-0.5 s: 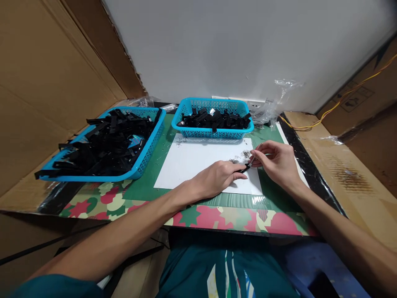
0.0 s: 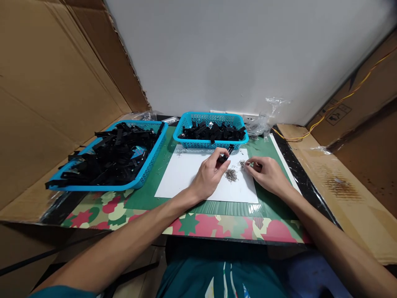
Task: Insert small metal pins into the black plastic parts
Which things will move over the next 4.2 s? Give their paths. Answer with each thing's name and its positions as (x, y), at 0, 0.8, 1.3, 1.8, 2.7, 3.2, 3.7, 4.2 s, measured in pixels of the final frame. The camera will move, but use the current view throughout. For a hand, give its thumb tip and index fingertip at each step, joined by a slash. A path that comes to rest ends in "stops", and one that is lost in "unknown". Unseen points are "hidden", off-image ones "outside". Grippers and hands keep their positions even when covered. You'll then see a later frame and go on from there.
black plastic part: (226, 156) (229, 158) (231, 157) (235, 160) (229, 154) stops
left hand: (230, 162)/(230, 159) (231, 164)/(233, 165) (232, 166)/(236, 166) (238, 174)/(240, 173) (231, 163)/(236, 161) (231, 163)/(236, 165) stops
right hand: (246, 164)/(246, 167) (245, 170)/(247, 174) (244, 172)/(245, 176) (240, 168)/(242, 173) (248, 169)/(245, 170) (239, 170)/(239, 172) stops

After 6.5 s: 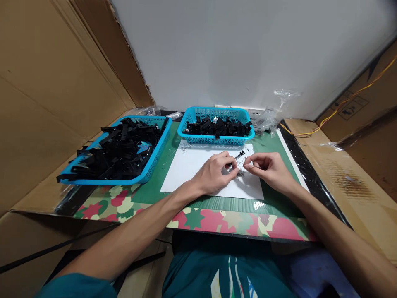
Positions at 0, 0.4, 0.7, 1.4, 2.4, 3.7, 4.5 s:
black plastic part: (236, 157) (239, 155) (238, 154) (239, 152) (244, 157) (248, 180) (244, 180)
left hand: (238, 169)/(236, 172) (240, 171)/(238, 171) (240, 164)/(239, 169) (238, 157)/(241, 166) (243, 168)/(248, 151) (245, 186)/(240, 183) (243, 184)/(238, 188)
right hand: (244, 166)/(245, 169) (241, 167)/(243, 170) (243, 165)/(242, 166) (248, 166)/(245, 167) (247, 167)/(242, 169) (252, 168)/(246, 168) (242, 169)/(246, 179)

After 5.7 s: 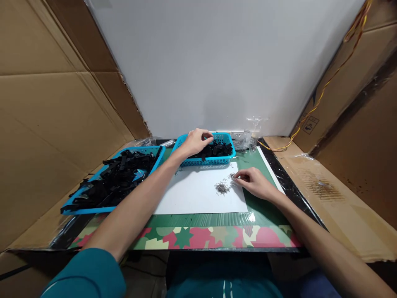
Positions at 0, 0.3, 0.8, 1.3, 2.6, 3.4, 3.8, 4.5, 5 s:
black plastic part: hidden hidden hidden (106, 161) (185, 158) (197, 164) (202, 168) (210, 172) (208, 173)
left hand: (212, 139)/(213, 139) (167, 135)/(169, 135) (127, 173)/(122, 172) (120, 160)/(117, 165) (186, 148)/(185, 154) (203, 164)/(202, 157) (208, 169)/(209, 161) (213, 175)/(216, 167) (211, 175)/(212, 167)
right hand: (236, 179)/(234, 183) (230, 189)/(223, 190) (223, 190)/(220, 191) (214, 187)/(214, 191) (205, 192)/(204, 193) (226, 170)/(227, 172) (223, 179)/(228, 179) (228, 175)/(228, 176) (229, 172)/(229, 175)

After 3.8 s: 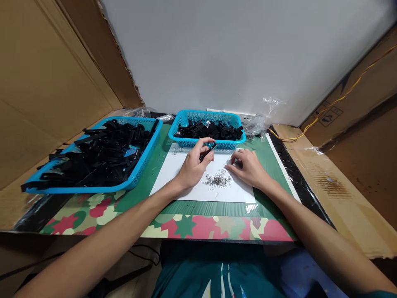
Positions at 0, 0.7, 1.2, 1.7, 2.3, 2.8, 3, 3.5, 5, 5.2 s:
black plastic part: (207, 151) (215, 156) (213, 156) (216, 156) (213, 161) (218, 158) (219, 158) (224, 156) (220, 153) (223, 154)
left hand: (214, 152)/(215, 143) (219, 159)/(223, 151) (217, 159)/(219, 150) (220, 159)/(222, 148) (222, 161)/(224, 161) (223, 161)/(224, 170) (223, 162)/(225, 170) (228, 164)/(230, 170) (223, 161)/(228, 163) (224, 164)/(226, 150)
right hand: (227, 164)/(232, 165) (234, 161)/(232, 162) (235, 158)/(235, 161) (233, 168)/(233, 170) (234, 168)/(234, 171) (235, 166)/(235, 170) (234, 169)/(232, 171) (231, 162)/(232, 164) (230, 163)/(229, 165) (235, 163)/(231, 168)

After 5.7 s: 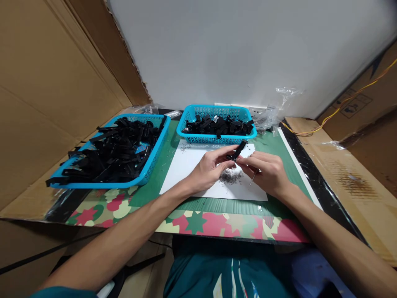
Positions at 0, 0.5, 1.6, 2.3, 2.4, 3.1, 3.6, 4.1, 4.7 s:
black plastic part: (238, 151) (241, 155) (230, 158) (229, 158) (227, 155) (225, 146) (223, 147) (235, 153) (226, 148)
left hand: (236, 163)/(240, 146) (237, 159)/(246, 163) (228, 162)/(230, 158) (228, 161)/(232, 164) (228, 160)/(231, 161) (227, 153)/(226, 151) (227, 155)/(229, 157) (244, 158)/(236, 164) (235, 152)/(231, 158)
right hand: (241, 162)/(237, 167) (243, 161)/(238, 163) (226, 144)/(232, 151) (225, 150)/(229, 157) (225, 147)/(230, 155) (245, 158)/(243, 159) (243, 152)/(245, 154) (237, 161)/(236, 162) (244, 156)/(245, 159)

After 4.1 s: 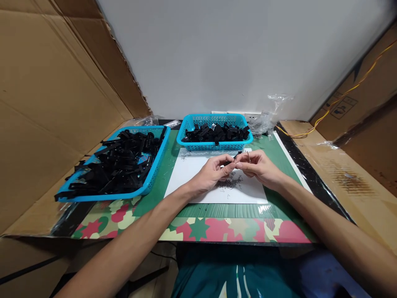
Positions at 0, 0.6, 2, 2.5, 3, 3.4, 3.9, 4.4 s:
black plastic part: (233, 159) (225, 155) (225, 154) (227, 155) (231, 158) (227, 156) (225, 155) (225, 160)
left hand: (242, 163)/(235, 169) (234, 157)/(231, 163) (231, 157)/(231, 163) (233, 162)/(234, 165) (236, 164)/(237, 169) (232, 162)/(233, 167) (229, 161)/(230, 166) (226, 165)/(232, 168)
right hand: (236, 166)/(235, 167) (243, 161)/(244, 164) (242, 176)/(240, 177) (240, 169)/(242, 171) (237, 167)/(238, 169) (243, 170)/(243, 174) (254, 155)/(253, 159) (255, 161)/(257, 165)

